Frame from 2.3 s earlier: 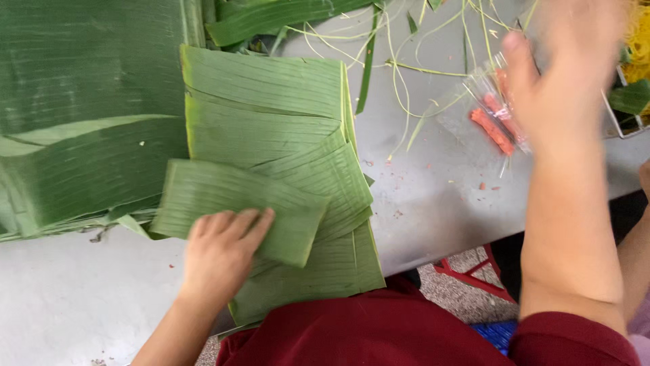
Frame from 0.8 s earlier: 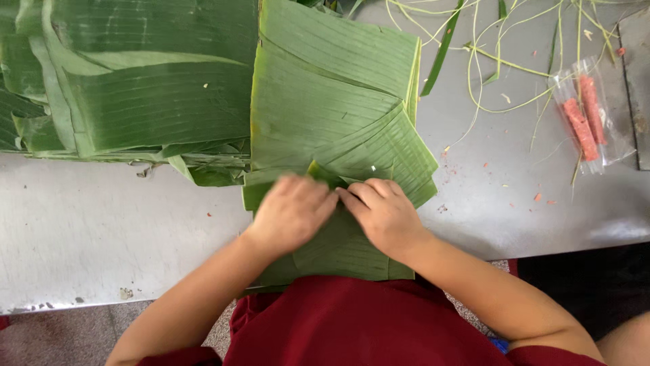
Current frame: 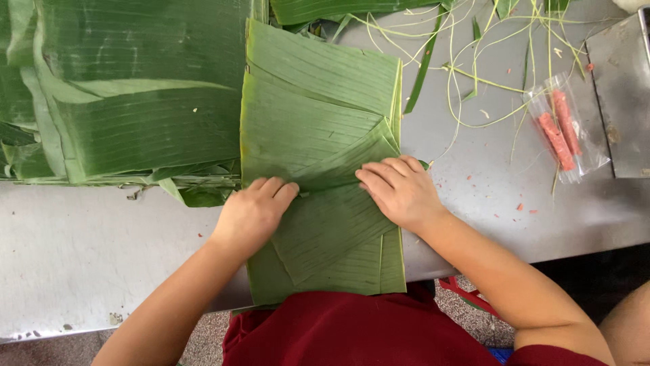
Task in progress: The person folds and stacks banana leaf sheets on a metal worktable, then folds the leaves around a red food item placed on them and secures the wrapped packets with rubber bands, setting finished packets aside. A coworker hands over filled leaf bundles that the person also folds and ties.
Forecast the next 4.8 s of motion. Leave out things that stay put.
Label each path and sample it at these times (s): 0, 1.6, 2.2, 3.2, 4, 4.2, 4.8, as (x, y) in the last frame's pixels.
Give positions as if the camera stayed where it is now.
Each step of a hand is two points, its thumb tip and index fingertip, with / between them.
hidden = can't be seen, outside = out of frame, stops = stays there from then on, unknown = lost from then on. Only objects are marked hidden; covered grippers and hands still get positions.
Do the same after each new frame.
red sausage in clear wrapper: (556, 141) (556, 141) (556, 141) (556, 141) (556, 141) (556, 141) (525, 128)
banana leaf wrapper: (329, 181) (642, 129) hidden hidden hidden hidden hidden
banana leaf wrapper: (330, 219) (340, 182) (312, 192) (329, 200) (119, 215) (276, 195) (315, 218)
square banana leaf piece: hidden hidden hidden (318, 153) (395, 180) stops
left hand: (287, 206)/(294, 192) (345, 246)/(370, 207) (323, 233)/(336, 200) (358, 231)/(350, 175) (52, 213)/(51, 195) (244, 207)/(254, 169) (310, 242)/(328, 221)
right hand: (361, 182)/(355, 168) (635, 146)/outside (485, 109)/(514, 74) unknown

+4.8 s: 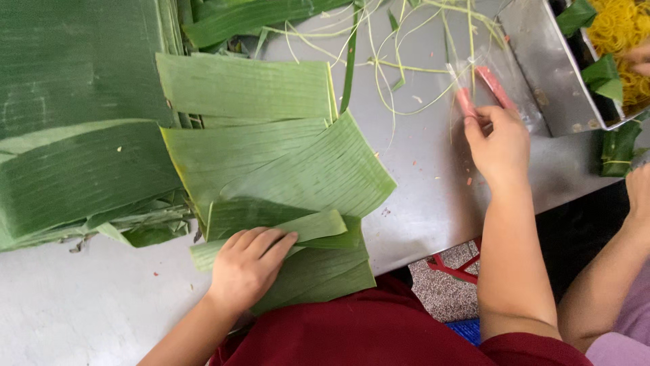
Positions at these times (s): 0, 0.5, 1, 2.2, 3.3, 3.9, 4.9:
banana leaf wrapper: (279, 232) (314, 219) (299, 214) (298, 186) (298, 187) (340, 181) hidden
square banana leaf piece: (315, 178) (315, 178) (297, 174) (299, 164) hidden hidden hidden
large banana leaf sheet: (234, 153) (234, 153) (234, 153) (234, 153) (234, 153) (234, 153) (280, 173)
left hand: (279, 257)/(293, 232) (298, 228)/(290, 217) (285, 217)/(278, 196) (264, 213)/(266, 194) (260, 209)/(260, 201) (312, 208)/(295, 161) (278, 258)/(300, 224)
right hand: (468, 119)/(476, 116) (328, 229)/(325, 214) (324, 226)/(310, 211) (338, 188)/(328, 176) (347, 187)/(330, 169) (364, 183)/(384, 140) (527, 90)/(567, 68)

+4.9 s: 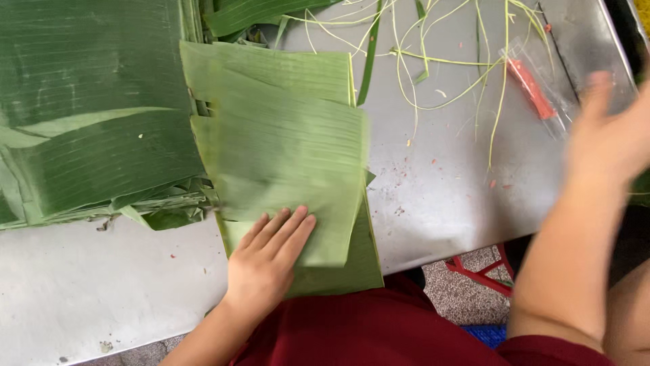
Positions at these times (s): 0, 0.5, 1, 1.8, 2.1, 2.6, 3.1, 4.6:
red sausage in clear wrapper: (530, 88) (530, 88) (529, 86) (528, 82) (518, 91) (362, 155) hidden hidden
large banana leaf sheet: (289, 168) (281, 169) (280, 220) (345, 197) (340, 200) (343, 208) (320, 205) (294, 195)
square banana leaf piece: hidden hidden (505, 26) (300, 158) (299, 157) (287, 175) (311, 183) hidden
left hand: (288, 249)/(311, 217) (323, 247)/(314, 197) (310, 247)/(299, 195) (314, 229)/(325, 192) (305, 216)/(311, 184) (271, 232)/(284, 204) (298, 214)/(288, 196) (278, 220)/(273, 205)
right hand: (564, 86)/(614, 63) (349, 152)/(361, 113) (507, 60)/(523, 46) (517, 98)/(529, 84) (520, 103)/(527, 99) (372, 180)/(373, 168) (337, 219)/(332, 200) (353, 185)/(335, 165)

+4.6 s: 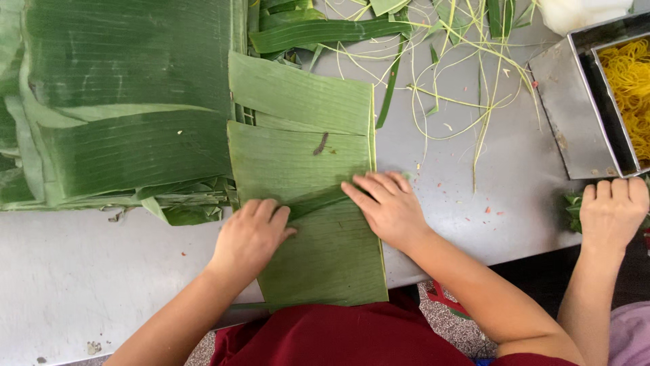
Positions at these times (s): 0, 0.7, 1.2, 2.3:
large banana leaf sheet: (317, 201) (321, 182) (323, 193) hidden
left hand: (286, 229)/(282, 214) (278, 198)/(278, 193) (305, 212)/(302, 183) (288, 238)/(291, 218)
right hand: (359, 202)/(346, 181) (360, 186)/(355, 157) (359, 196)/(364, 154) unknown

